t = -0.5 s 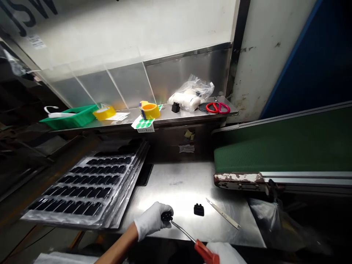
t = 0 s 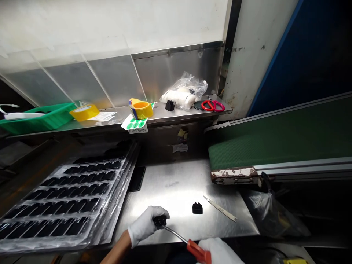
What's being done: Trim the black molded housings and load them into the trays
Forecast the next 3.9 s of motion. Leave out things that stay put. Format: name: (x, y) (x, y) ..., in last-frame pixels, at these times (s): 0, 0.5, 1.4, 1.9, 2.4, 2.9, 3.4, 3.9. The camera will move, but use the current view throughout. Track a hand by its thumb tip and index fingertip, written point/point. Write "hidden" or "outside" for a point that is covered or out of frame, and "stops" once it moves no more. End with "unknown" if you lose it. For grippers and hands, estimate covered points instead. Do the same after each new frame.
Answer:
black molded housing: (159, 221) (150, 212) (188, 245) (142, 206) (141, 187) (140, 186) (158, 183) (158, 184)
orange air blow gun with metal nozzle: hidden (204, 254) (253, 253) (245, 249) (237, 245) stops
left hand: (162, 229)/(170, 223) (150, 203)/(155, 205) outside/(192, 236) (142, 217)/(146, 203) (142, 200)/(145, 177) (145, 188)/(144, 179) (161, 193)/(156, 173) (162, 186)/(162, 179)

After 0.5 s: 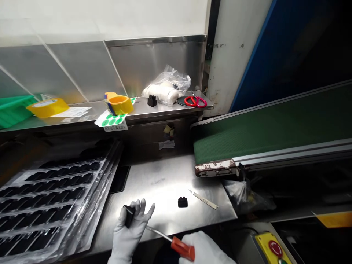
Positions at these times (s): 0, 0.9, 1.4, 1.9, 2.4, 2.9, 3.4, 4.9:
black molded housing: (129, 215) (164, 242) (116, 210) (117, 190) (116, 188) (136, 184) (135, 185) (125, 206)
orange air blow gun with metal nozzle: (181, 248) (230, 237) (225, 235) (219, 233) stops
left hand: (129, 205)/(134, 206) (180, 258)/(170, 233) (114, 223)/(122, 206) (117, 203)/(122, 179) (120, 190)/(119, 181) (139, 194)/(134, 173) (139, 187)/(141, 179) unknown
right hand: (188, 259)/outside (218, 235)/(218, 237) unknown

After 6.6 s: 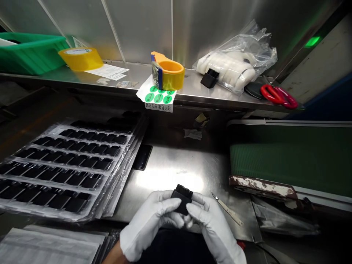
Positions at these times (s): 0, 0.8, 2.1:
black molded housing: (181, 199) (186, 216) (193, 206)
left hand: (185, 199)/(193, 204) (176, 215)/(186, 201) (184, 212)/(200, 193)
right hand: (184, 203)/(178, 197) (187, 211)/(188, 207) (205, 200)/(197, 198)

